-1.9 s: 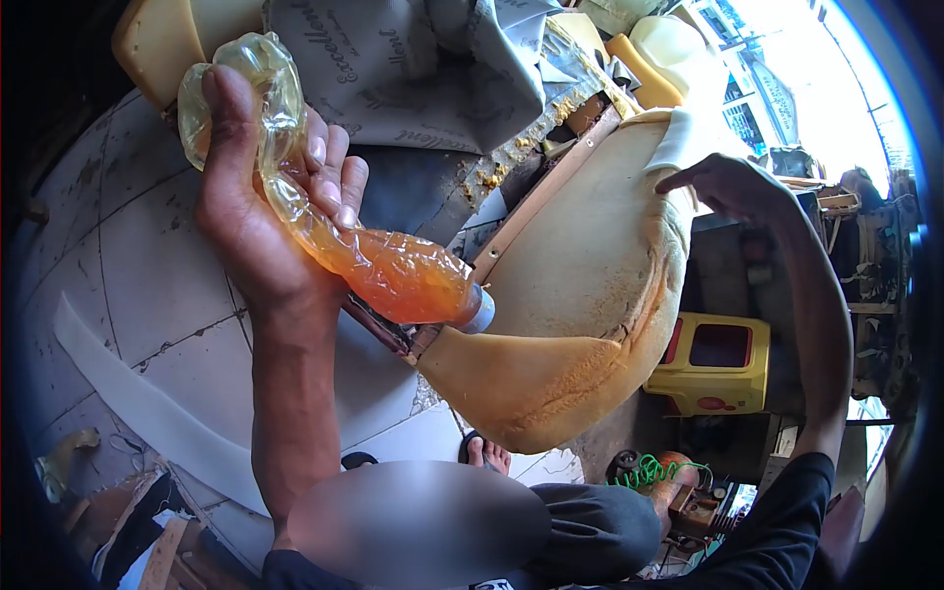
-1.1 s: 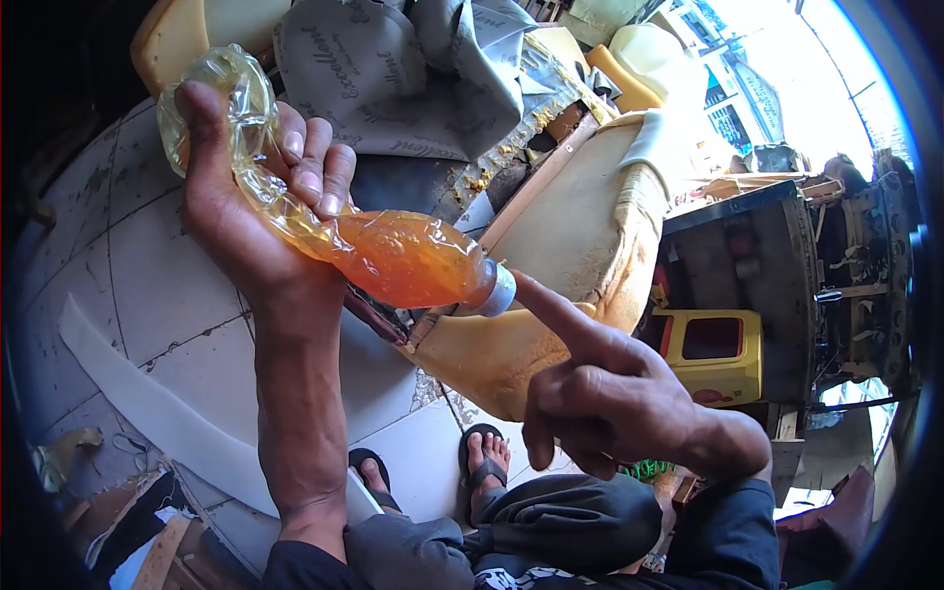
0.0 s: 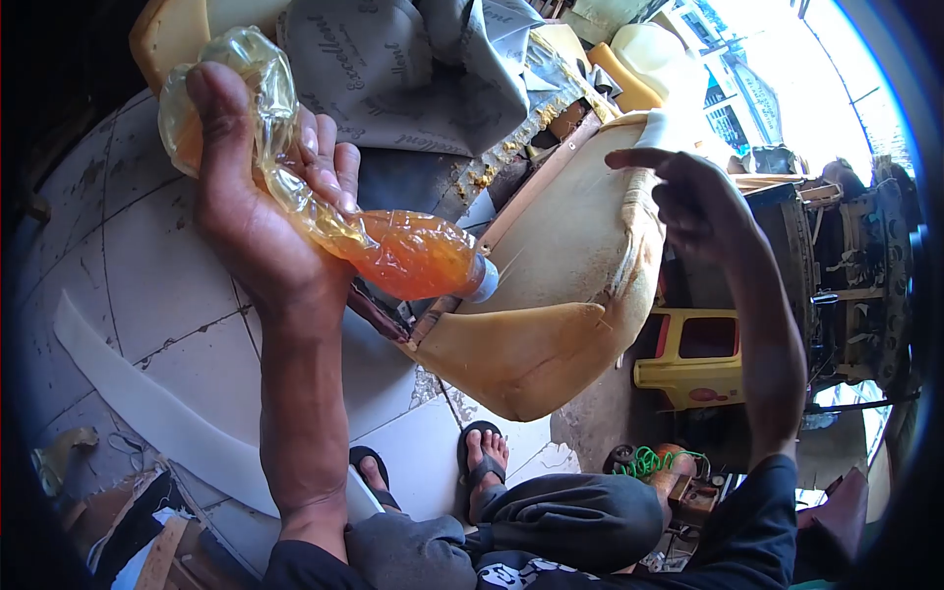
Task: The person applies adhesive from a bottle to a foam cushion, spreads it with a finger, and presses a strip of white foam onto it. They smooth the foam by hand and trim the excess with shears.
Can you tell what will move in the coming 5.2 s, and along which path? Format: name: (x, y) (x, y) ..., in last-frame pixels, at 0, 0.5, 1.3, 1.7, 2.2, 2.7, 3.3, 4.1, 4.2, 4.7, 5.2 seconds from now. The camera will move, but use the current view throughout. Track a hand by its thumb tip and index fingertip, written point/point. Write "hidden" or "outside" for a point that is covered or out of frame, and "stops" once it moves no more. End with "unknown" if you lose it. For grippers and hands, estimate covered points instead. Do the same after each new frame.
crumpled plastic bottle of amber glue: (342, 233) (303, 235) (291, 248) (304, 257) (331, 299) (227, 287) (234, 269) (212, 281) (204, 287) (200, 274) (223, 280)
left hand: (183, 83)/(284, 134) (173, 106)/(260, 137) (160, 115)/(248, 151) (144, 119)/(241, 143) (118, 110)/(249, 158) (47, 228)/(109, 216) (89, 186)/(129, 148) (73, 214)/(134, 231) (67, 225)/(120, 229) (74, 220)/(130, 213) (97, 207)/(164, 222)
right hand: (663, 167)/(619, 164) (633, 183)/(625, 199) (660, 276)/(615, 274) (617, 372)/(567, 296) (565, 436)/(504, 331) (469, 274)/(442, 293) (503, 298)/(493, 337) (420, 306)/(367, 288) (415, 293)/(359, 275) (429, 263)/(376, 277) (466, 295)/(444, 321)

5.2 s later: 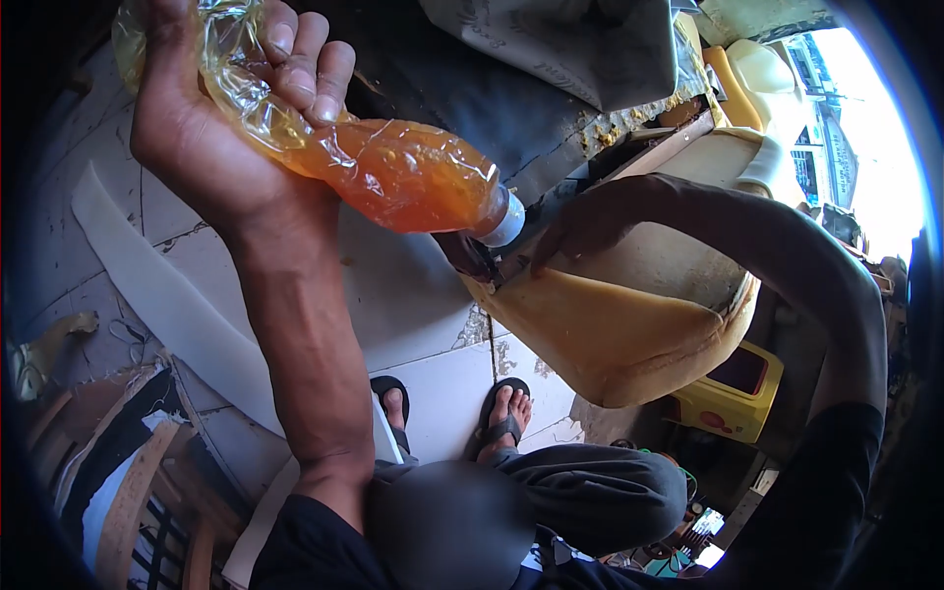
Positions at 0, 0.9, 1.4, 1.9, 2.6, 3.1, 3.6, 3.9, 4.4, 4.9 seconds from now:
crumpled plastic bottle of amber glue: (333, 150) (379, 173) (396, 178) (384, 234) (482, 399) (324, 154) (285, 187) (254, 175) (316, 125) (293, 142)
right hand: (568, 252)/(534, 272) (700, 315)/(652, 326) (666, 352)/(630, 348) (624, 412)/(637, 388) (616, 489)/(641, 339) (646, 432)/(658, 377) (746, 366)/(777, 305) (695, 427)/(714, 380) (653, 445)/(656, 420) (606, 481)/(627, 445)

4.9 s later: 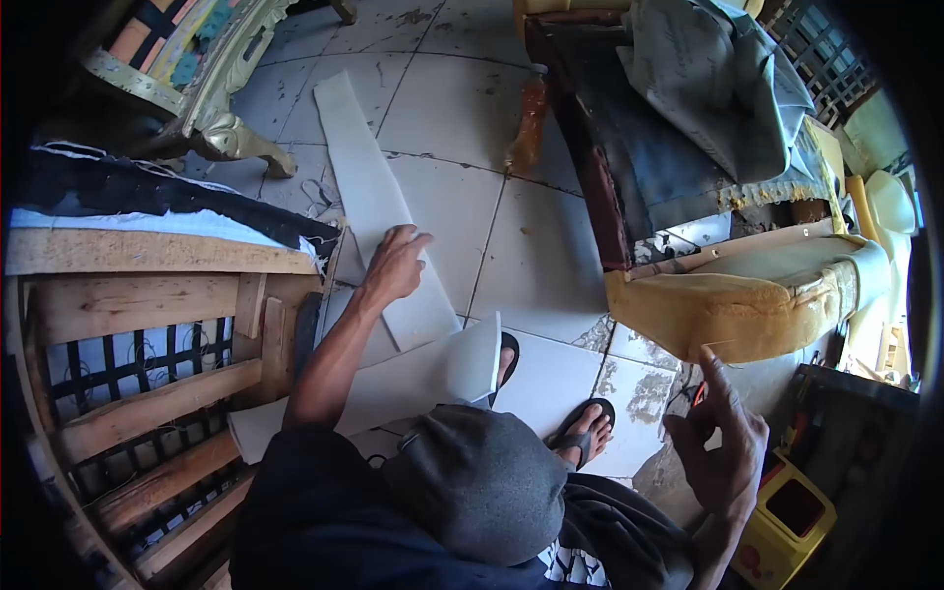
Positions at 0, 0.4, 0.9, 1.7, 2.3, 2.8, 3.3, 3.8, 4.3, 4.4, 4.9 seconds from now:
wide white foam strip: (401, 383) (398, 398) hidden hidden (892, 367) (893, 373) (892, 366) (891, 367) (860, 329) (877, 352) (872, 320)
left hand: (422, 250)/(423, 224) (458, 367)/(454, 314) (606, 284)/(612, 242) (885, 293)/(870, 247) (887, 265)/(877, 248) (866, 252)/(859, 239) (863, 248)/(857, 235) (854, 245)/(850, 235) (862, 235)/(847, 214) (854, 234)/(828, 223) (869, 214)/(853, 217)
right hand: (672, 422)/(702, 347) (678, 413)/(708, 337) (706, 461)/(816, 314) (877, 365)/(859, 334) (883, 323)/(871, 309) (863, 313)/(845, 320) (862, 309)/(841, 318) (859, 311)/(839, 320) (865, 327)/(856, 325) (864, 319)/(872, 293) (859, 299)/(853, 252)

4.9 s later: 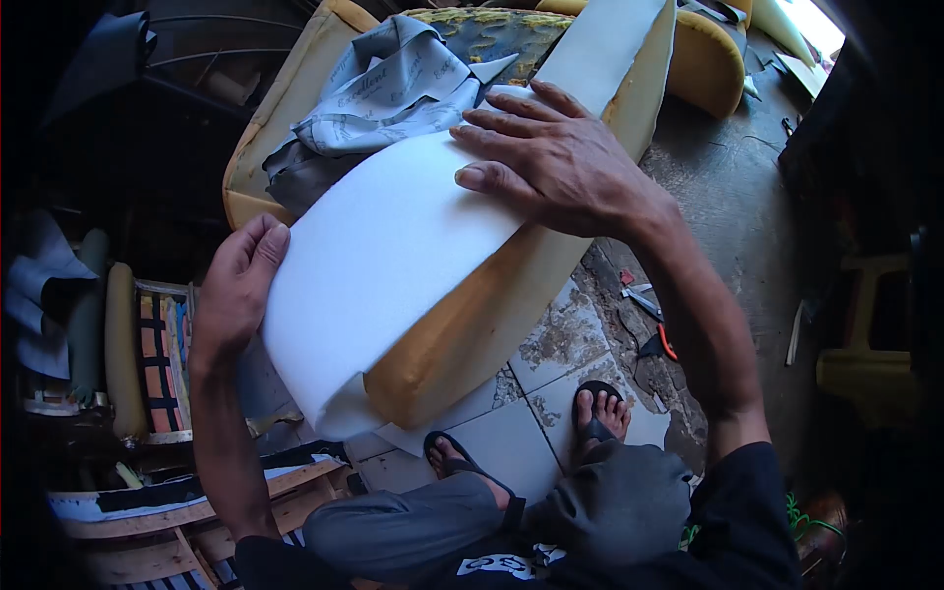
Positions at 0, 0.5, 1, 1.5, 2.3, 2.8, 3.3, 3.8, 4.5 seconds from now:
wide white foam strip: (383, 258) (410, 273) (380, 344) (368, 381) (434, 306) (412, 329) (439, 305) (454, 300) (463, 293)
left hand: (282, 226)/(289, 255) (336, 279)/(336, 294) (332, 344)/(344, 339) (336, 389)/(352, 375) (418, 370)/(416, 355) (411, 368)/(404, 357) (436, 369)/(437, 354) (442, 364)/(443, 363) (464, 350)/(468, 351)
right hand: (467, 181)/(465, 122) (464, 202)/(461, 130) (389, 360)/(374, 274) (371, 413)/(334, 342) (377, 423)/(336, 382) (386, 419)/(340, 392) (388, 414)/(343, 389) (389, 416)/(348, 387) (391, 420)/(356, 395)

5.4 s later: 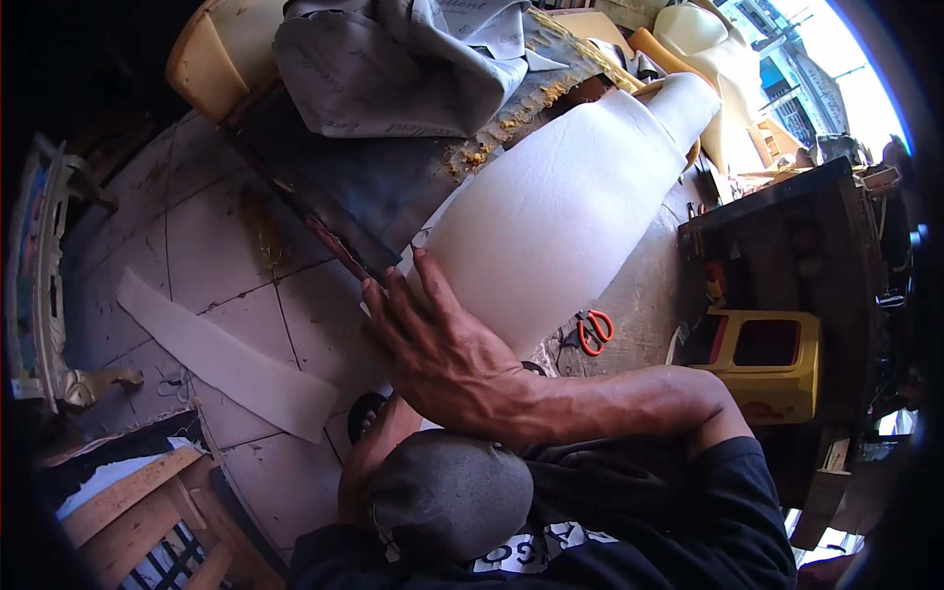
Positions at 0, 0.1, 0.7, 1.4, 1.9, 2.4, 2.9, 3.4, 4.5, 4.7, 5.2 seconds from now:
wide white foam strip: (543, 218) (542, 219) (491, 225) (558, 182) (609, 213) (594, 199) (529, 244) (495, 259) (507, 244) (503, 249) (490, 253)
left hand: (425, 298)/(425, 296) (425, 301)/(425, 298) (381, 312)/(383, 305) (631, 92)/(601, 92) (659, 131)/(635, 84) (575, 306)/(603, 249) (484, 378)/(501, 323) (485, 389)/(442, 334) (426, 362)/(408, 338) (428, 326)/(416, 306) (447, 332)/(430, 309)
right hand: (400, 354)/(377, 305) (406, 357)/(376, 310) (650, 131)/(657, 97) (685, 161)/(681, 159) (705, 153)/(717, 136) (646, 135)/(629, 122) (648, 129)/(633, 115) (647, 124)/(632, 108) (651, 134)/(633, 110) (652, 136)/(635, 118) (654, 136)/(635, 122)

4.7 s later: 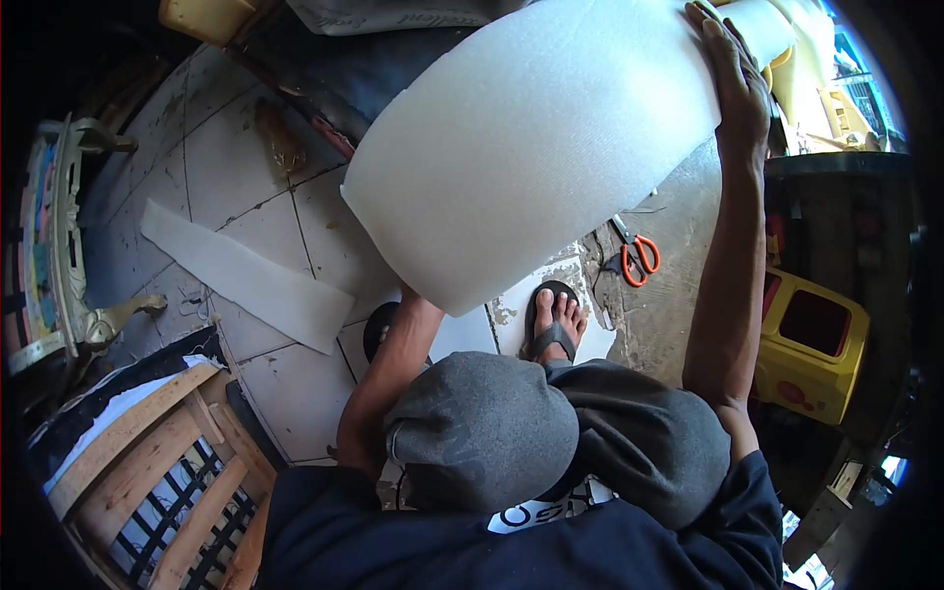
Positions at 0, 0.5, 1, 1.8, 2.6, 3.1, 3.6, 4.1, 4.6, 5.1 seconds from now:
wide white foam strip: (531, 147) (515, 151) (525, 107) (731, 75) (584, 107) (567, 128) (617, 103) (510, 166) (450, 208) (417, 224)
left hand: (447, 232)/(437, 210) (470, 241)/(453, 214) (453, 263)/(447, 231) (723, 204)/(711, 100) (744, 92)/outside (755, 73)/(672, 17) (644, 154)/(557, 52) (485, 223)/(434, 125) (443, 232)/(419, 154) (409, 266)/(409, 183)
right hand: (718, 34)/(696, 13) (720, 33)/(696, 18) (735, 46)/(733, 18) (629, 250)/(644, 239) (625, 254)/(644, 237) (693, 188)/(713, 177) (666, 17)/(647, 27) (531, 72)/(549, 76) (437, 196)/(442, 134) (424, 245)/(394, 150)

